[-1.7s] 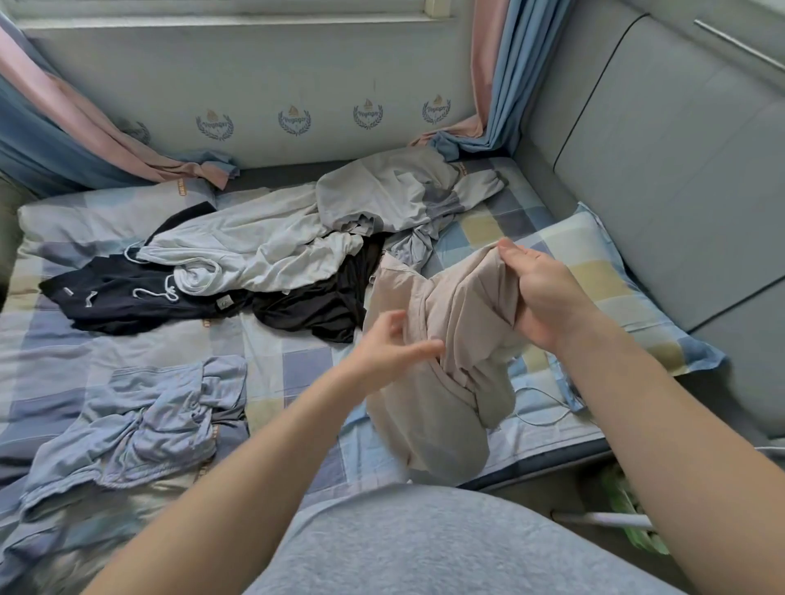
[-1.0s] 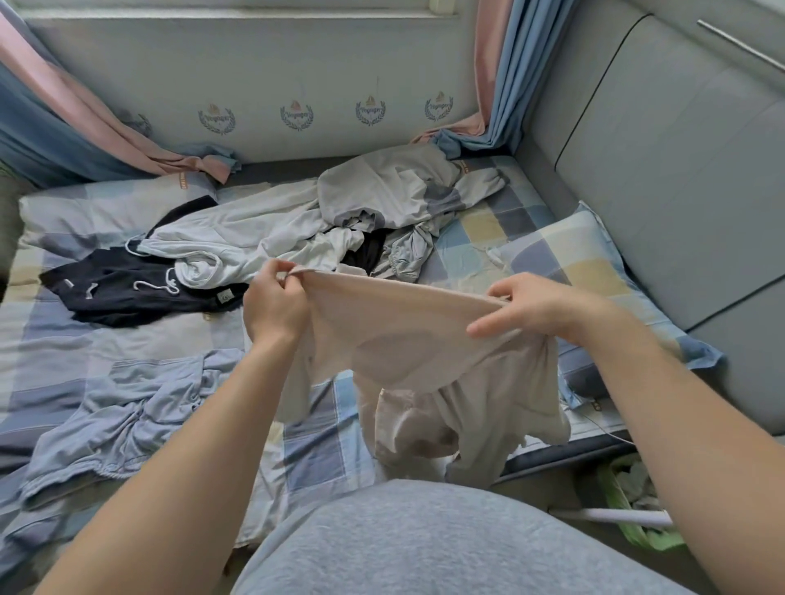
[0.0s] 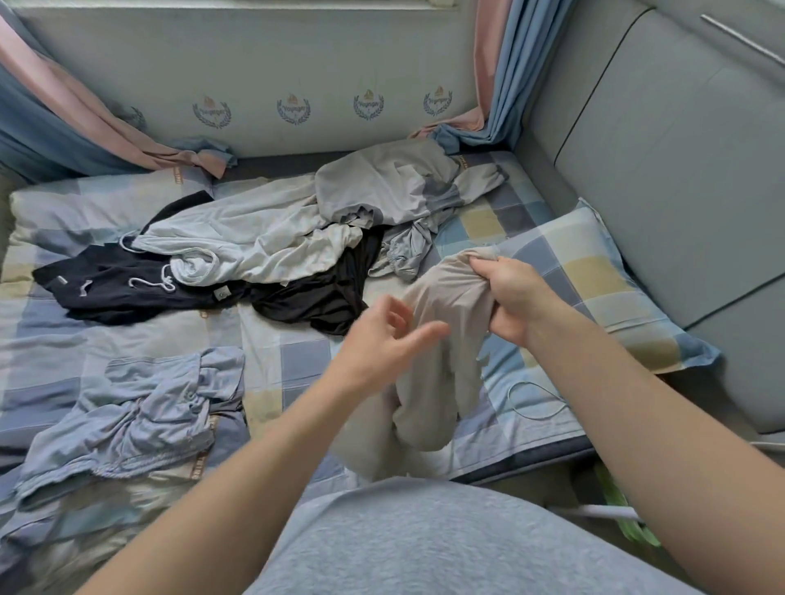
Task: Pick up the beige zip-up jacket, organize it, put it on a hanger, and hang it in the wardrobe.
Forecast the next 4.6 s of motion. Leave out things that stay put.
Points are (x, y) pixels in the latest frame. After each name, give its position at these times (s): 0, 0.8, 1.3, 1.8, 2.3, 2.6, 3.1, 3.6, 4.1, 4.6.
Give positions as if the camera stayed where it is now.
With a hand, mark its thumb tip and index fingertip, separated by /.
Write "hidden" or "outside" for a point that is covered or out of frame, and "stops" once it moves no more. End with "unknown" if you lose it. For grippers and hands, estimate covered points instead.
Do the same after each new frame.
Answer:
beige zip-up jacket: (429, 362) (428, 324) (382, 370) (423, 361) (436, 343) (436, 351) (401, 394) (382, 416) (289, 424) (259, 498)
left hand: (447, 327)/(413, 320) (335, 257)/(347, 272) (408, 274)/(407, 261) (364, 330)/(341, 375) (416, 362)/(418, 366) (390, 327)/(395, 319) (341, 370)/(354, 378) (268, 391)/(271, 399) (242, 381)/(231, 433) (197, 446)/(190, 459)
right hand: (467, 264)/(449, 265) (521, 267)/(501, 261) (379, 320)/(392, 333) (464, 275)/(444, 276) (492, 286)/(467, 279) (505, 284)/(482, 282) (488, 366)/(473, 361) (485, 422)/(467, 422) (350, 438)/(340, 440) outside/(302, 592)

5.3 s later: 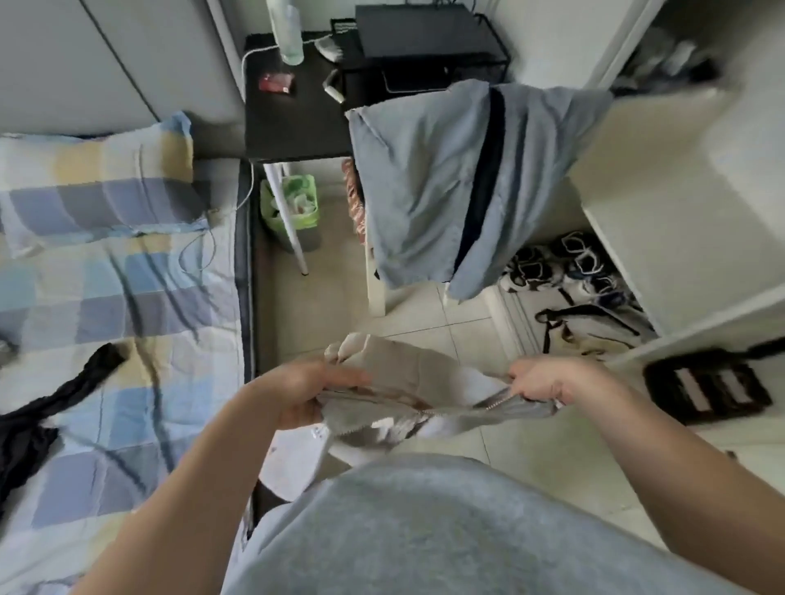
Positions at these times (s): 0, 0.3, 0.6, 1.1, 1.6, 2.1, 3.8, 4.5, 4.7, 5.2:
beige zip-up jacket: (411, 393) (517, 348) (590, 294) (569, 193) (555, 172) outside outside outside outside outside
left hand: (372, 383)/(370, 385) (476, 289)/(475, 302) (538, 205)/(558, 233) (571, 89)/(584, 121) (583, 53)/(590, 66) outside unknown
right hand: (505, 397)/(515, 402) (608, 333)/(593, 339) (660, 285)/(649, 290) (651, 234)/(636, 237) (687, 154)/(667, 154) outside unknown

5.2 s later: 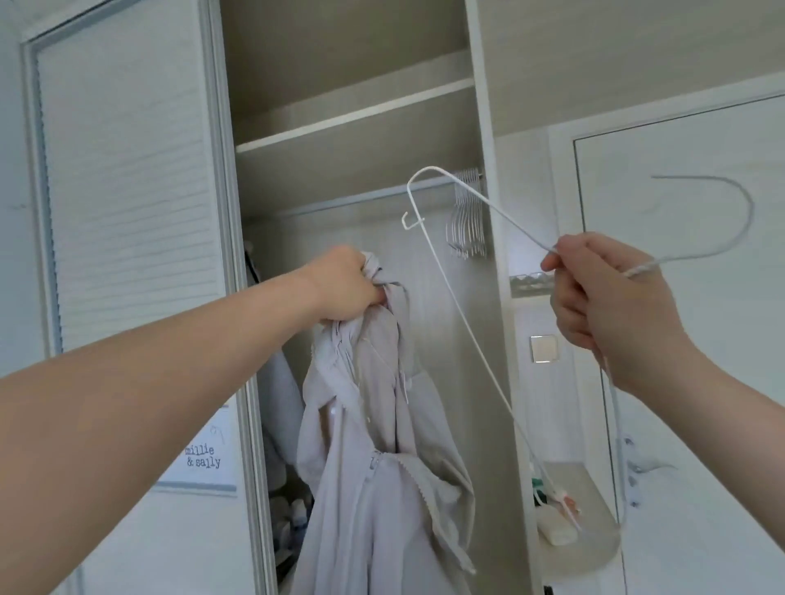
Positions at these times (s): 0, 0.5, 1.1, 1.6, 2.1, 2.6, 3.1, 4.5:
beige zip-up jacket: (378, 454) outside outside hidden hidden hidden outside hidden
white wire hanger: (552, 319) outside outside outside outside outside outside outside
left hand: (383, 292)/(367, 298) (543, 588)/outside outside outside outside outside outside outside
right hand: (562, 242)/(557, 270) outside outside outside outside outside outside outside

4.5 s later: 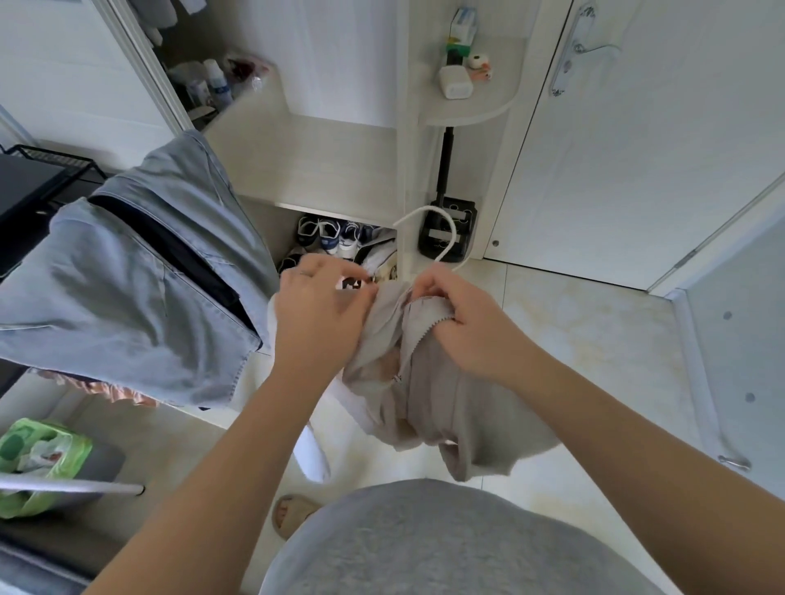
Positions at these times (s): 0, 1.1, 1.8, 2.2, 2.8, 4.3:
beige zip-up jacket: (429, 386) (421, 389) (427, 400) (396, 383) (372, 369) (224, 142)
white wire hanger: (411, 301) (435, 323) (410, 314) (365, 273) (364, 279) outside
left hand: (368, 284)/(366, 282) (326, 264)/(339, 248) (365, 294)/(372, 299) (309, 275)/(317, 281) (308, 280)/(324, 271) (164, 105)/(186, 107)
right hand: (434, 316)/(413, 305) (429, 306)/(435, 314) (412, 286)/(415, 290) (492, 319)/(487, 298) (454, 297)/(466, 310) outside

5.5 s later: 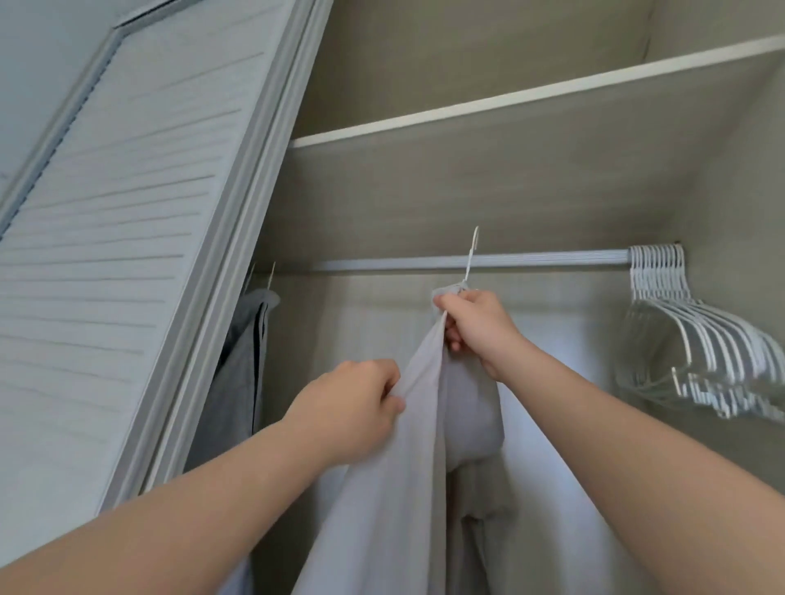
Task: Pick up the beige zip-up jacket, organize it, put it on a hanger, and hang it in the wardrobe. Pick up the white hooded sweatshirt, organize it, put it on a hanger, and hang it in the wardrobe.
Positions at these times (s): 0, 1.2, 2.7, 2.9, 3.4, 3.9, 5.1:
beige zip-up jacket: (411, 472) (409, 451) (268, 520) (268, 520) hidden hidden hidden
white wire hanger: (464, 292) (410, 310) (284, 317) (284, 317) hidden hidden hidden
left hand: (403, 395)/(383, 403) (392, 443)/(374, 424) (262, 456)/(252, 454) (168, 548)/(151, 528) unknown
right hand: (437, 301)/(453, 314) (390, 341)/(401, 335) (263, 396)/(262, 373) (187, 489)/(192, 429) unknown

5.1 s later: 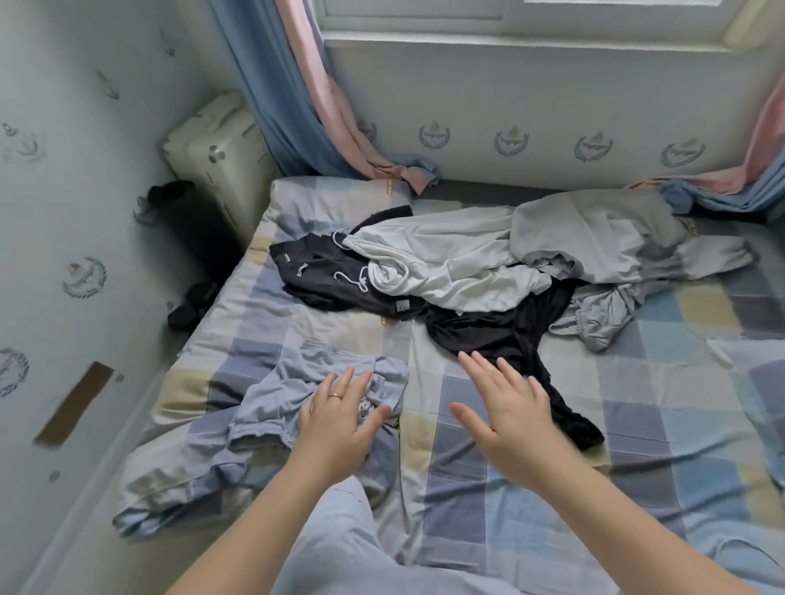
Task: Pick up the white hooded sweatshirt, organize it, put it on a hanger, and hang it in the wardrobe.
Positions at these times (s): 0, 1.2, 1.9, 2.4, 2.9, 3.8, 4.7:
white hooded sweatshirt: (448, 258) (423, 249) (432, 258) (417, 274) (400, 344) (434, 358) (429, 351)
left hand: (384, 404)/(370, 368) (427, 291)/(427, 276) (425, 287)/(429, 282) (390, 325)/(392, 326) (354, 436)/(353, 440) (458, 331)/(453, 319) (436, 319)/(432, 315)
right hand: (455, 399)/(461, 349) (439, 296)/(451, 278) (454, 294)/(453, 295) (431, 347)/(431, 346) (401, 466)/(402, 479) (469, 344)/(485, 329) (475, 336)/(479, 342)

